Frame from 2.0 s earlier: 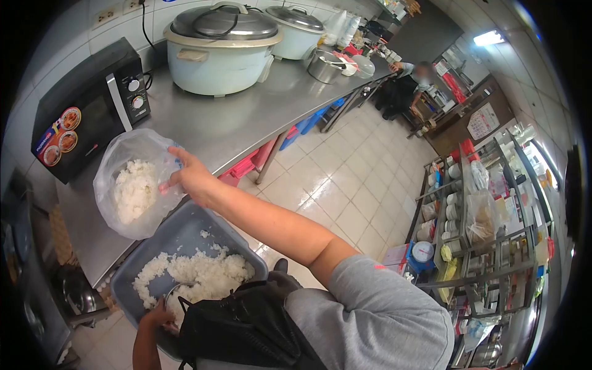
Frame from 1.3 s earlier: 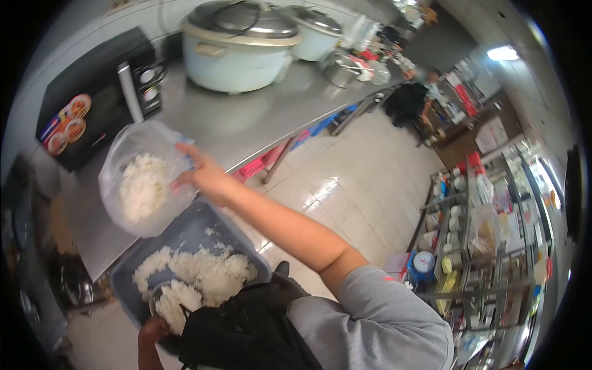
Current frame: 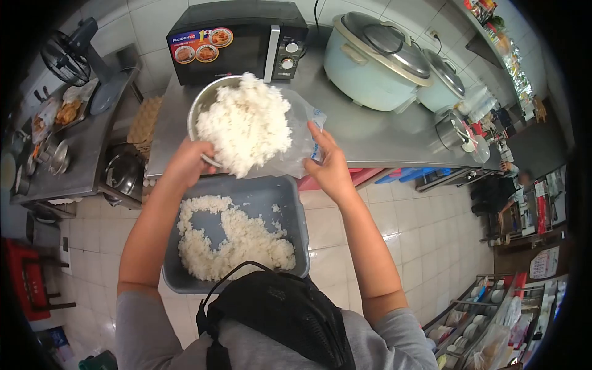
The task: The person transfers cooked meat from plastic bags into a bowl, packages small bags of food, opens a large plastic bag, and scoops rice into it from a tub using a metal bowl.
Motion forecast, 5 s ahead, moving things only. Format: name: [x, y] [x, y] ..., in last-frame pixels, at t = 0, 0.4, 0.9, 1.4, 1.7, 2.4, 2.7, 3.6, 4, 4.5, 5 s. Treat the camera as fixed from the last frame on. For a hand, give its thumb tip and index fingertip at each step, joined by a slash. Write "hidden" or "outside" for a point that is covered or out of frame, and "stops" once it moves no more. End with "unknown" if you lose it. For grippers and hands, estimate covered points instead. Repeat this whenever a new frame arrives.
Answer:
large clear plastic bag: [298, 139] [267, 128] [292, 134] [270, 135] [275, 139] [274, 140] [276, 135] [268, 107] [274, 129] [279, 135] [314, 134]
metal bowl: [231, 120] [290, 124] [263, 102] [204, 206] [255, 220] [252, 243] [256, 245] [204, 227] [208, 235] [216, 214] [280, 103]
left hand: [211, 150]/[218, 137] [280, 127]/[296, 108] [227, 125]/[228, 85] [189, 215]/[187, 197] [236, 226]/[243, 210] [232, 247]/[238, 230] [238, 258]/[240, 257] [198, 247]/[204, 244] [203, 258]/[207, 253] [202, 235]/[212, 232] [256, 121]/[249, 99]
right hand: [308, 158]/[314, 122] [328, 128]/[343, 101] [341, 142]/[351, 116] [337, 149]/[337, 128] [338, 155]/[341, 135] [338, 160]/[338, 138] [334, 156]/[339, 134] [319, 11]/[307, 11] [352, 102]/[335, 89] [327, 134]/[332, 105] [335, 108]/[339, 90]

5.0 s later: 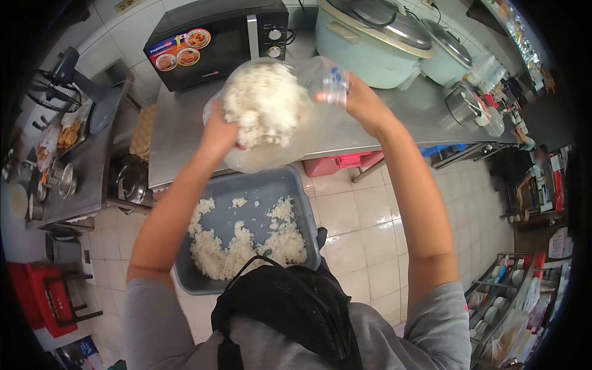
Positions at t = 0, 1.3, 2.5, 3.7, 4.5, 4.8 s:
large clear plastic bag: [298, 129] [250, 115] [250, 142] [239, 124] [249, 124] [249, 123]
metal bowl: [261, 99] [178, 137] [258, 241] [200, 225] [251, 90] [259, 81]
left hand: [238, 123]/[229, 99] [153, 166]/[149, 125] [254, 257]/[239, 246] [190, 249]/[194, 238] [221, 104]/[223, 81] [232, 85]/[239, 63]
right hand: [314, 99]/[322, 74] [318, 69]/[294, 74] [315, 118]/[310, 111] [291, 86]/[288, 63] [285, 65]/[289, 43] [283, 62]/[289, 45]

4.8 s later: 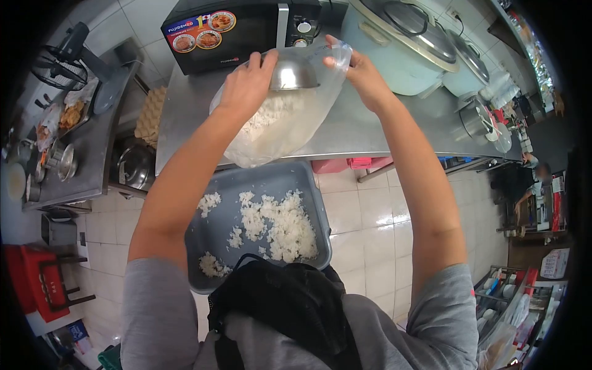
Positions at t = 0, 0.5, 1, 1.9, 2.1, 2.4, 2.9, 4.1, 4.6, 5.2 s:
large clear plastic bag: [279, 118] [276, 128] [272, 113] [280, 115] [278, 114] [273, 115] [265, 118] [263, 127] [267, 131] [271, 131]
metal bowl: [291, 74] [275, 106] [189, 126] [234, 208] [286, 235] [275, 206] [220, 213] [255, 208] [260, 205] [226, 232]
left hand: [261, 74]/[272, 52] [248, 111]/[256, 89] [171, 151]/[155, 111] [218, 216]/[215, 196] [249, 231]/[257, 213] [254, 210]/[255, 194] [211, 209]/[221, 194] [236, 267]/[220, 258] [254, 205]/[246, 204] [212, 238]/[214, 217]
right hand: [326, 59]/[328, 41] [330, 48]/[329, 40] [344, 62]/[325, 56] [331, 102]/[328, 89] [322, 104]/[324, 93] [313, 104]/[315, 100] [324, 96]/[320, 94] [325, 102]/[324, 107] [322, 107]/[317, 108] [329, 238]/[333, 230]

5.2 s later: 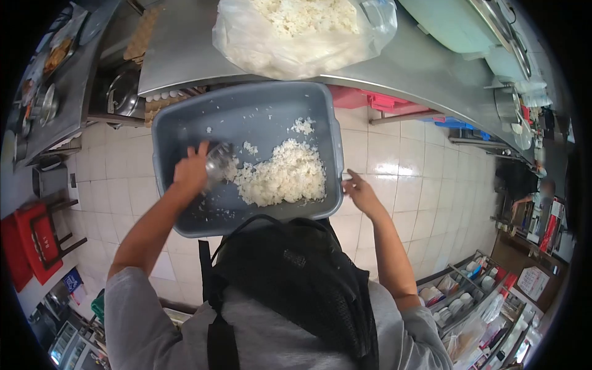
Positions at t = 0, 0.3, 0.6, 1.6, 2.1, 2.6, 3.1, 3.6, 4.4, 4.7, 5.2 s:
large clear plastic bag: [298, 33] [298, 33] [298, 33] [298, 33] [344, 22] [326, 6] [318, 19] [314, 14] [300, 36] stops
metal bowl: [218, 165] [286, 173] [310, 171] [203, 177] outside outside outside outside [294, 119] [295, 149] [281, 153]
left hand: [202, 169]/[206, 143] [263, 185]/[257, 159] [292, 183]/[282, 155] [197, 180]/[201, 159] [183, 13]/outside outside outside [178, 22]/outside [275, 134]/[274, 107] [263, 159]/[267, 132] [259, 165]/[255, 139]
right hand: [343, 182]/[347, 172] [338, 187]/[341, 178] [339, 191]/[343, 179] [362, 19]/[422, 5] outside outside outside outside [333, 214]/[349, 197] [330, 219]/[343, 200] [334, 219]/[345, 201]

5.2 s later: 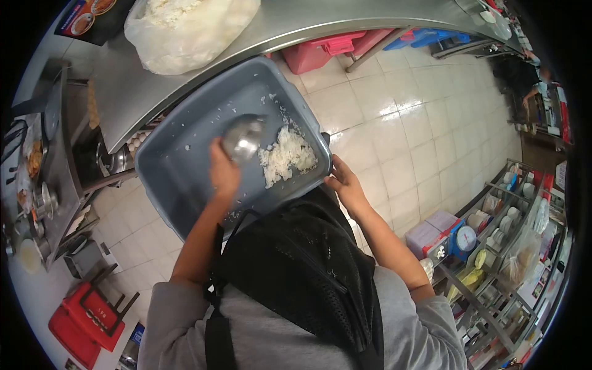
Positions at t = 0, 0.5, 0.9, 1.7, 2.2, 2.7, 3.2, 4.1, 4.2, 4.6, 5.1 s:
large clear plastic bag: [188, 31] [188, 31] [188, 31] [188, 31] [188, 31] [188, 31] [188, 31] [188, 31] [188, 31] [188, 31] outside
metal bowl: [242, 139] [275, 154] [281, 151] [190, 150] [190, 150] [190, 150] [190, 150] [188, 155] [189, 155] [170, 159] outside
left hand: [234, 159]/[218, 138] [266, 158]/[245, 153] [271, 170]/[269, 162] [215, 140]/[203, 120] [295, 167]/[302, 148] [296, 173]/[290, 150] [301, 171]/[316, 155] [175, 171]/[158, 171] [185, 175]/[190, 175] [177, 193]/[182, 183] outside
right hand: [325, 179]/[333, 157] [337, 172]/[335, 155] [339, 159]/[337, 148] [325, 162]/[332, 149] [324, 168]/[331, 150] [324, 169]/[330, 149] [322, 170]/[327, 150] [335, 117]/[333, 100] [323, 88]/[319, 65] unknown

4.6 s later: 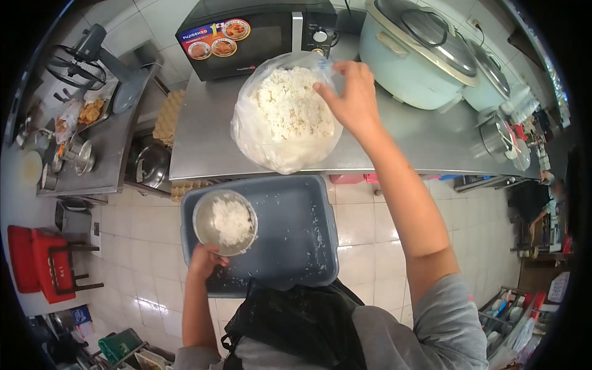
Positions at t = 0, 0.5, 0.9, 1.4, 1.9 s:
large clear plastic bag: [287, 113] [303, 122] [309, 115] [297, 117] [295, 120]
metal bowl: [225, 222] [313, 87] [321, 56] [336, 76] [336, 76]
left hand: [216, 247]/[220, 241] [276, 103]/[284, 81] [270, 91]/[261, 63] [251, 115]/[238, 99] [289, 91]/[291, 97]
right hand: [323, 82]/[340, 65] [361, 44]/[352, 48] [367, 48]/[358, 52] [355, 54]/[340, 54] [363, 78]/[351, 72]

